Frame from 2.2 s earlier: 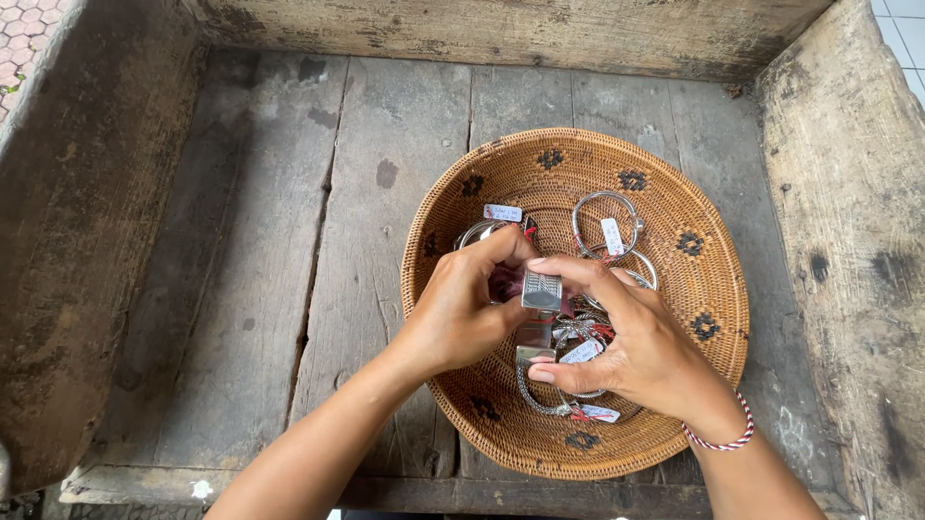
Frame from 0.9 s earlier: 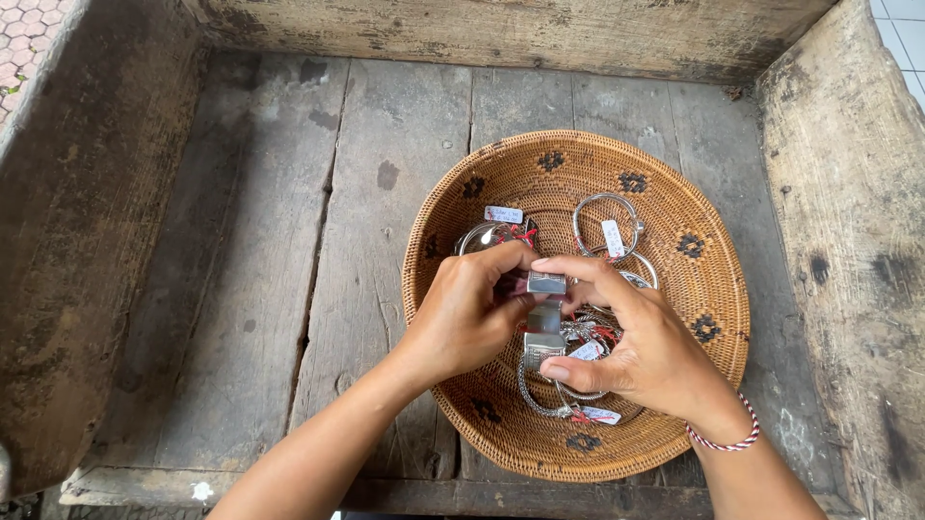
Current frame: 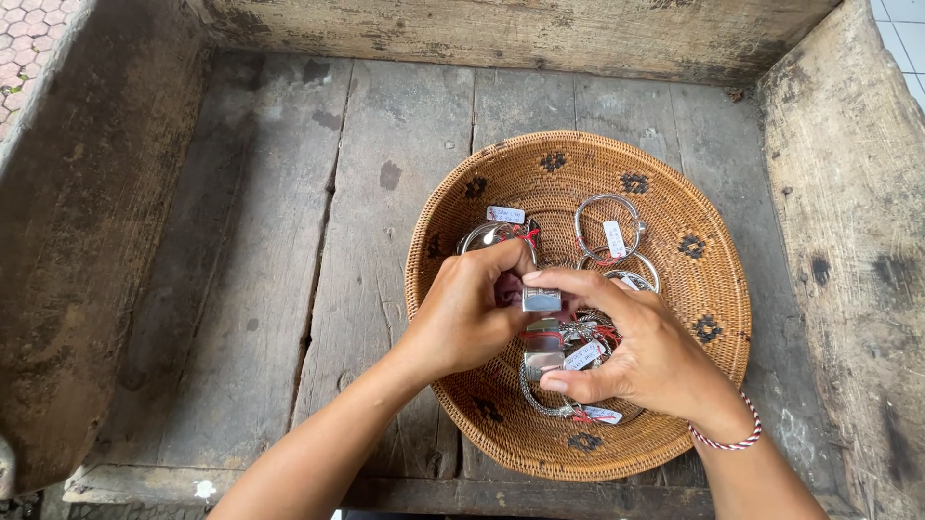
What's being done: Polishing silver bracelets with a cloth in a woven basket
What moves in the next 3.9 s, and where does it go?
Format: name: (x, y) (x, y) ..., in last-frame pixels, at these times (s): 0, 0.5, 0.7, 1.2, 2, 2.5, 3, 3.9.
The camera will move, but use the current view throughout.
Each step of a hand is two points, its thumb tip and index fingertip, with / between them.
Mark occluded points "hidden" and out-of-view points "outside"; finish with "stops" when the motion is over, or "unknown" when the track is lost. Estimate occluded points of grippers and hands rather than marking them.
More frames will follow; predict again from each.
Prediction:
wide silver cuff bracelet: (542, 331) (552, 321) (543, 329) (556, 318) (556, 325) (551, 317) (580, 278) (564, 310)
maroon polishing cloth: (510, 290) (519, 288) (509, 290) (520, 291) (524, 294) (520, 290) (556, 268) (575, 255)
left hand: (528, 309)/(519, 296) (513, 309)/(540, 298) (533, 308)/(524, 300) (523, 301)/(522, 301) (517, 306)/(525, 299) (514, 313)/(533, 290) (549, 249)/(546, 240) (531, 276)/(546, 258)
right hand: (544, 389)/(533, 283) (555, 364)/(548, 268) (544, 385)/(534, 278) (566, 355)/(551, 271) (564, 364)/(545, 280) (558, 365)/(540, 272) (584, 324)/(564, 240) (576, 377)/(562, 286)

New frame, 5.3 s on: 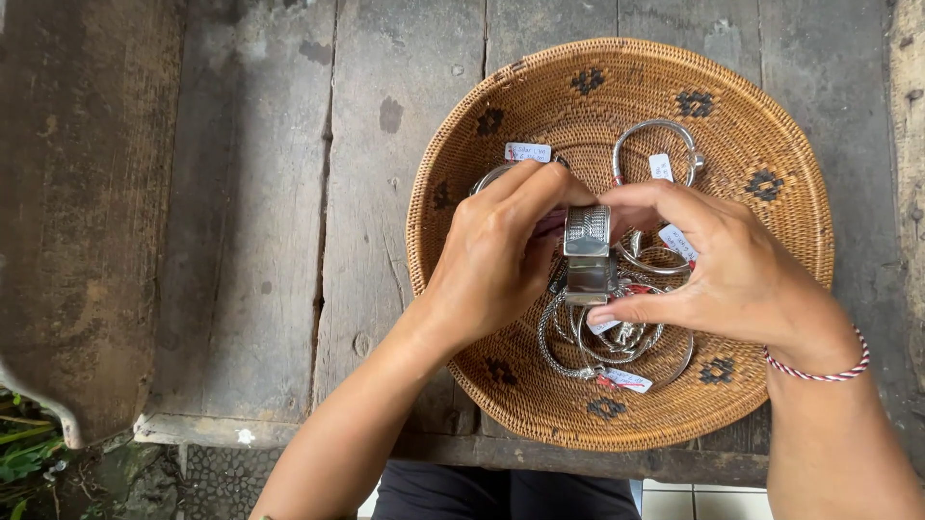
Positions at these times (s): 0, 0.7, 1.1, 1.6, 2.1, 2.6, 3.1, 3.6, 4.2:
wide silver cuff bracelet: (587, 256) (582, 271) (588, 264) (579, 281) (600, 267) (584, 282) (584, 259) (556, 270) (554, 310)
maroon polishing cloth: (551, 224) (536, 234) (542, 228) (538, 239) (563, 239) (537, 241) (529, 225) (533, 227) (538, 229)
left hand: (535, 237)/(583, 209) (543, 253)/(568, 225) (526, 249)/(580, 212) (596, 235)/(549, 241) (558, 228)/(583, 207) (554, 243)/(546, 245) (539, 216)/(575, 200) (529, 235)/(562, 215) (519, 240)/(568, 215)
right hand: (608, 323)/(606, 206) (597, 339)/(591, 218) (607, 329)/(604, 211) (605, 345)/(593, 221) (628, 324)/(623, 210) (607, 345)/(599, 223) (710, 151)/(688, 136) (673, 201)/(653, 186) (699, 196)/(678, 165)

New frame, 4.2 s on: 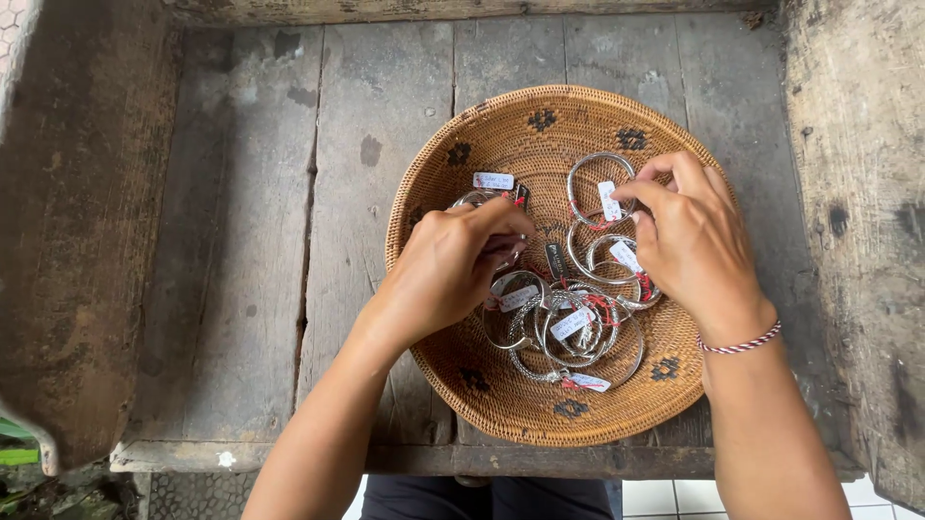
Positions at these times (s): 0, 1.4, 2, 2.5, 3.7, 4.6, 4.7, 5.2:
maroon polishing cloth: (500, 248) (531, 234) (525, 230) (524, 204) (537, 209) (555, 229) (547, 224) (526, 218)
silver bangle with white stone: (601, 188) (589, 243) (595, 233) (594, 242) (585, 244) (593, 241) (591, 236) (600, 240)
left hand: (484, 258)/(525, 235) (553, 222)/(562, 216) (558, 224)/(545, 228) (539, 200)/(540, 190) (547, 215)/(555, 183) (581, 257)/(582, 211) (576, 250)/(580, 210) (553, 235)/(553, 196)
right hand: (640, 219)/(619, 192) (578, 264)/(564, 235) (579, 257)/(592, 200) (595, 256)/(585, 214) (590, 255)/(594, 209) (586, 248)/(612, 194) (583, 243)/(606, 189) (574, 241)/(587, 238)

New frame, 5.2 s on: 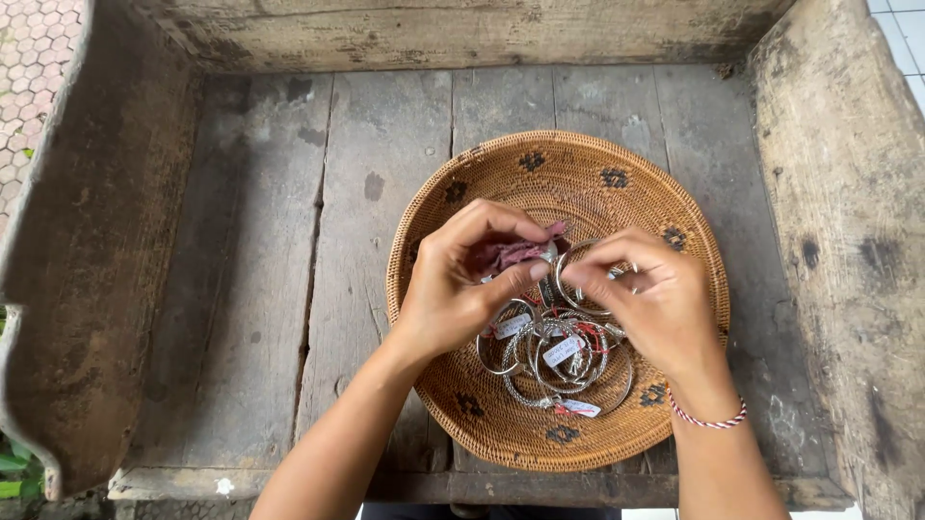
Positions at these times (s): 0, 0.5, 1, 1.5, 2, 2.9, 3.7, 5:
maroon polishing cloth: (517, 251) (532, 267) (523, 248) (554, 273) (550, 277) (550, 279) (552, 283) (540, 266)
left hand: (543, 267)/(541, 232) (555, 279)/(563, 260) (537, 249)/(541, 240) (551, 274)/(562, 276) (547, 274)/(555, 266) (558, 281)/(576, 253) (541, 281)/(573, 260) (554, 274)/(557, 258)
right hand: (564, 272)/(576, 269) (562, 282)/(561, 261) (561, 285)/(550, 259) (575, 285)/(598, 197) (579, 282)/(602, 199) (577, 291)/(599, 206) (582, 293)/(600, 213) (594, 286)/(591, 218)

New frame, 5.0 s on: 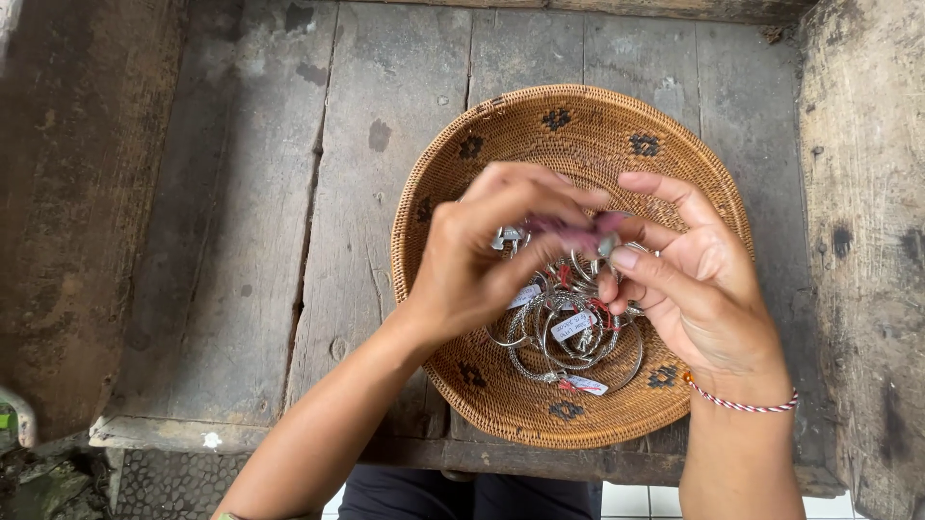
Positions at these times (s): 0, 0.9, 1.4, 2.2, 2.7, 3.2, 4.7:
maroon polishing cloth: (569, 233) (568, 216) (536, 174) (591, 212) (596, 226) (598, 240) (600, 245)
silver bangle with white stone: (614, 256) (611, 243) (606, 225) (632, 208) (646, 220) (650, 227) (635, 247)
left hand: (583, 243)/(589, 224) (566, 214)/(571, 201) (526, 173)/(541, 154) (577, 226)/(589, 218) (583, 247)/(604, 221) (582, 255)/(605, 232) (568, 249)/(610, 240)
right hand: (622, 259)/(623, 184) (588, 271)/(573, 282) (644, 232)/(632, 231) (665, 246)/(638, 240) (668, 248)/(642, 161) (676, 251)/(643, 173) (661, 265)/(631, 189)

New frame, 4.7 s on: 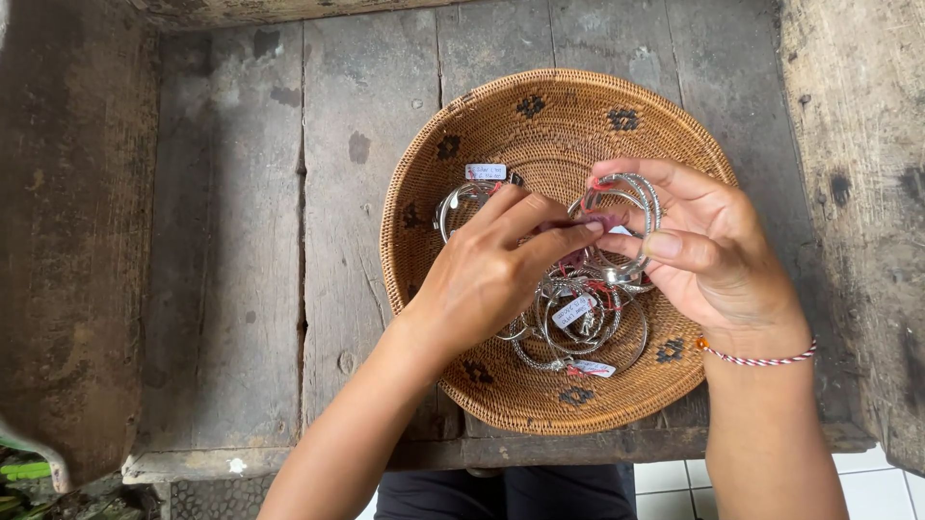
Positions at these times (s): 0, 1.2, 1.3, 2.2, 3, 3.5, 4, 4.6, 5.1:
maroon polishing cloth: (585, 231) (593, 265) (586, 251) (616, 286) (579, 253) (580, 267) (578, 269) (577, 283) (573, 272)
silver bangle with white stone: (622, 228) (629, 244) (623, 242) (619, 248) (608, 219) (597, 224) (593, 222) (603, 221) (595, 220)
left hand: (555, 239)/(595, 225) (570, 266)/(610, 259) (572, 245)/(605, 241) (607, 286)/(627, 272) (545, 252)/(595, 240) (563, 253)/(596, 248) (573, 264)/(593, 255) (586, 285)/(608, 263) (568, 277)/(599, 258)
right hand: (648, 244)/(611, 170) (655, 293)/(624, 191) (651, 287)/(622, 186) (643, 319)/(605, 185) (621, 284)/(616, 156) (599, 288)/(601, 179) (597, 283)/(597, 176) (608, 284)/(607, 174) (607, 283)/(601, 169)

